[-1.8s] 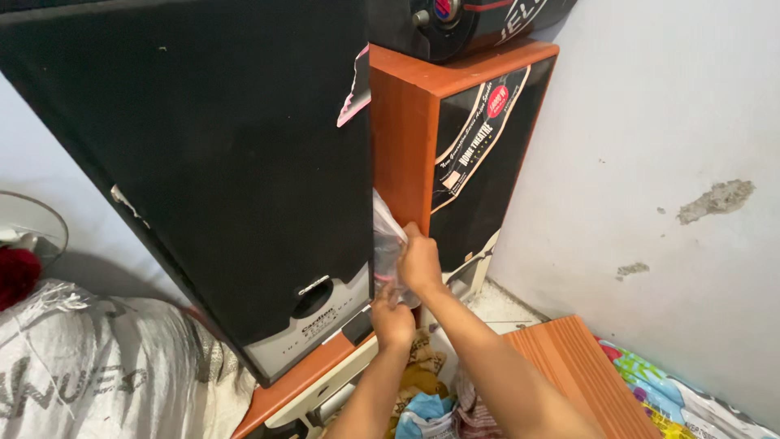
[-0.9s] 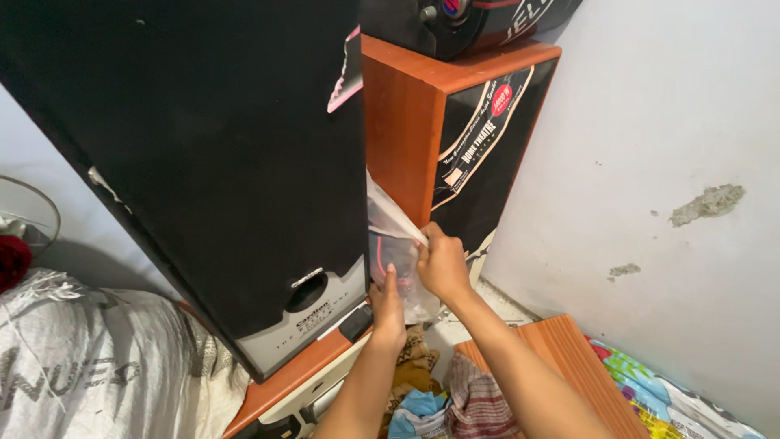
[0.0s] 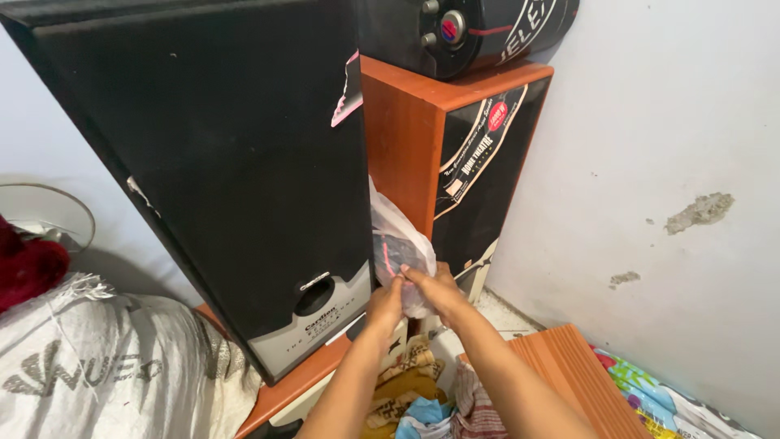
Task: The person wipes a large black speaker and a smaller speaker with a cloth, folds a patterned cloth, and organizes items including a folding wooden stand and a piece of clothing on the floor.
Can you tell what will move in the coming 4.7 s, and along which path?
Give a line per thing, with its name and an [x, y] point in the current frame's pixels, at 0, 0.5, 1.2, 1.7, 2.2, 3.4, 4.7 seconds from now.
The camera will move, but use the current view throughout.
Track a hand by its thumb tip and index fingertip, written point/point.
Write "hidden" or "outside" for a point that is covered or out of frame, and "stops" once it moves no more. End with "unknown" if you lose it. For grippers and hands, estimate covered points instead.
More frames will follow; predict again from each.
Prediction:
shoe in translucent plastic bag: [397, 248] [402, 247] [418, 251] [465, 263] [496, 275] [454, 327] [408, 313]
large black speaker: [238, 189] [233, 181] [224, 176] [228, 178] [252, 171] [236, 183] [191, 181]
left hand: [400, 276]/[406, 289] [369, 253]/[379, 224] [360, 260]/[379, 222] [368, 254]/[383, 217] [370, 255]/[380, 224] [410, 303]/[402, 298] [402, 287]/[367, 241]
right hand: [405, 267]/[425, 267] [412, 264]/[424, 263] [447, 280]/[460, 275] [521, 299]/[519, 285] [555, 309]/[543, 307] [500, 356]/[496, 342] [315, 135]/[300, 136]

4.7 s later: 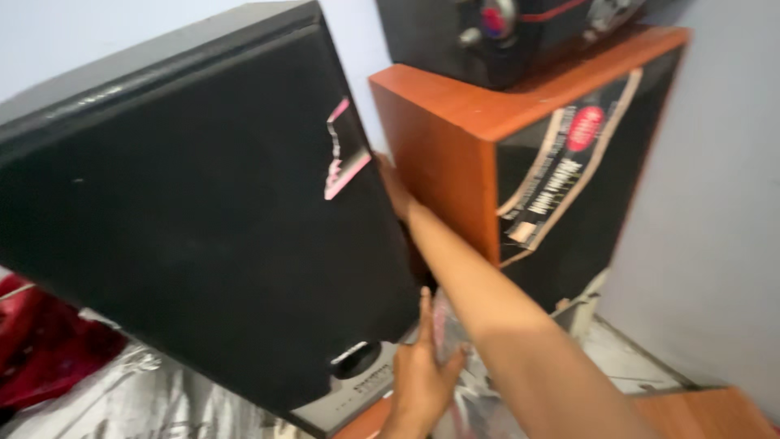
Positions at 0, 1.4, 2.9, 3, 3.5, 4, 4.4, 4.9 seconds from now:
shoe in translucent plastic bag: [469, 384] [482, 384] [482, 406] [480, 409] [470, 412] [484, 413] [477, 427] outside
black and red sneaker with colorful fabric: hidden [433, 256] [498, 335] [506, 335] [535, 366] [585, 392] [571, 384] outside
large black speaker: [225, 232] [205, 271] [150, 343] stops
left hand: [462, 348]/[419, 287] [452, 361]/[412, 290] [421, 395]/[414, 363] [419, 399]/[415, 360] [416, 406]/[415, 368] [422, 396]/[416, 364] [387, 428]/[393, 412] outside
right hand: [366, 155]/[353, 156] [428, 275]/[454, 254] [546, 390]/[577, 386] [559, 401]/[590, 400] outside outside outside outside

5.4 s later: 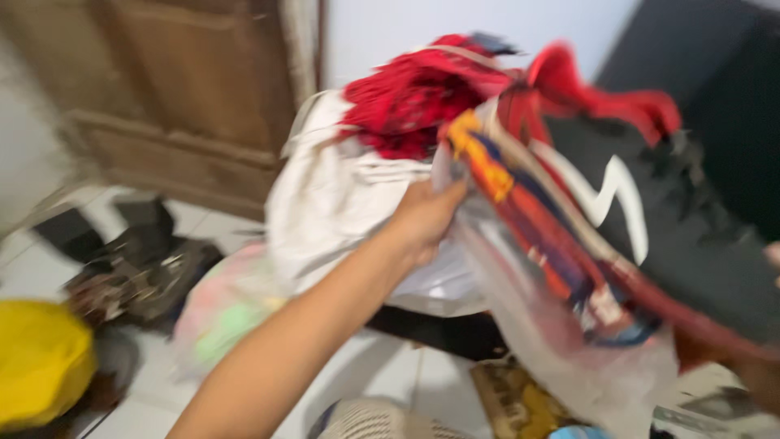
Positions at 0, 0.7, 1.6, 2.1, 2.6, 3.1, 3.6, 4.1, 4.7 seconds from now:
shoe in translucent plastic bag: [573, 335] [247, 355] [280, 417] [266, 420] outside stops
black and red sneaker with colorful fabric: [615, 219] [131, 289] [192, 388] [196, 387] [187, 393] stops
left hand: [469, 182]/[476, 189] [65, 314]/[86, 314] [178, 421]/[179, 424] [172, 417]/[186, 413] [227, 324]/[221, 316] [420, 319]/[422, 321] [603, 350]/[597, 341] [657, 345]/[661, 321] [695, 397]/[696, 394]
right hand: [698, 325]/[737, 304] [220, 308]/[209, 296] [243, 375]/[226, 375] [241, 375]/[224, 375] [265, 337]/[262, 331] [440, 320]/[434, 314] [619, 385]/[619, 374] [702, 378]/[706, 361] outside

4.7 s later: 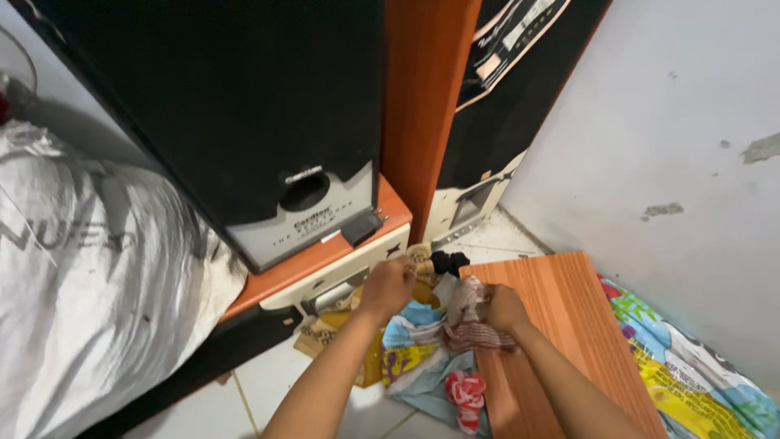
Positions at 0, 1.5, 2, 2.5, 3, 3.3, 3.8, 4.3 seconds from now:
large black speaker: [250, 110] [250, 110] [250, 110] [250, 110] [250, 110] [250, 110] [286, 45] [269, 64]
red and white striped cloth: [469, 317] [364, 233] [260, 301] [224, 423] [260, 403] [265, 384] [361, 188] [366, 164]
small black box: [361, 228] [331, 289] [240, 356] outside outside outside hidden hidden
left hand: [412, 272]/[413, 266] [332, 308]/[322, 289] [260, 370]/[239, 349] outside outside/[213, 422] [249, 370]/[241, 369] [211, 212]/[175, 190] [231, 205]/[185, 178]
right hand: [478, 305]/[481, 291] [350, 255]/[344, 242] [278, 336]/[261, 328] [224, 420]/[207, 427] [251, 392]/[236, 391] [262, 361]/[255, 347] [398, 189]/[392, 157] [394, 128]/[376, 107]

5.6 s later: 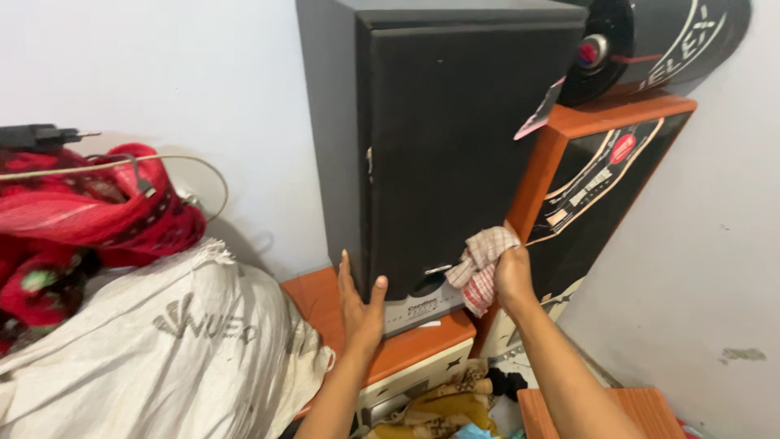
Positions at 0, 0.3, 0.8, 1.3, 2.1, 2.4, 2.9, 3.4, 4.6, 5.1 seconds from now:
large black speaker: [433, 171] [419, 168] [419, 166] [415, 161] [402, 170] [396, 172] [408, 177] [406, 166] [394, 152] [394, 152]
red and white striped cloth: [481, 266] [479, 259] [477, 260] [471, 256] [469, 265] [464, 269] [477, 279] [481, 279] [487, 246] outside
left hand: [385, 276]/[342, 251] [382, 272]/[341, 252] [330, 256]/[330, 230] [317, 209]/[321, 208] [304, 200]/[316, 216] [300, 198]/[314, 211] [313, 220]/[315, 234] [317, 220]/[332, 229] [452, 257]/[447, 219] outside
right hand: [499, 238]/[485, 245] [494, 233]/[481, 238] [494, 232]/[477, 223] [490, 218]/[481, 230] [492, 228]/[485, 211] [484, 231]/[480, 214] [496, 248]/[485, 224] [504, 258]/[490, 234] [491, 244]/[506, 230] outside

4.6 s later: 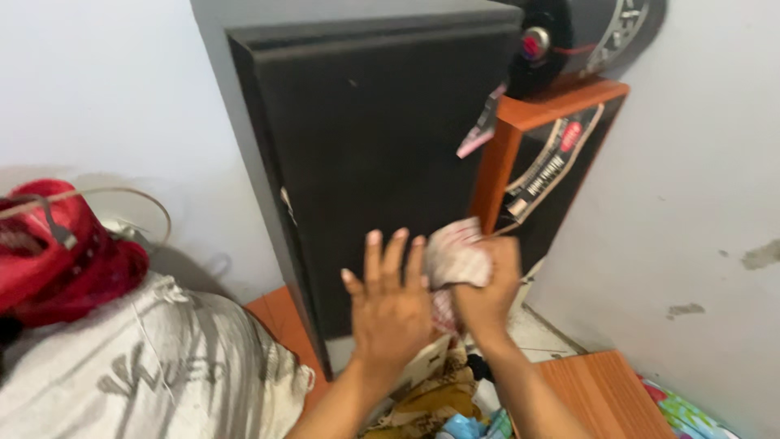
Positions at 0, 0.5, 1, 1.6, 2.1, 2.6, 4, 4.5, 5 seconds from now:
large black speaker: [372, 177] [372, 177] [372, 177] [372, 177] [372, 177] [372, 177] [302, 195] [315, 212] [317, 206]
red and white striped cloth: [456, 262] outside outside outside outside outside outside [440, 23] [455, 7]
left hand: [422, 279]/[413, 240] outside outside outside outside outside outside outside outside
right hand: [460, 259]/[473, 245] outside outside outside outside outside outside outside/[416, 40] outside/[425, 23]

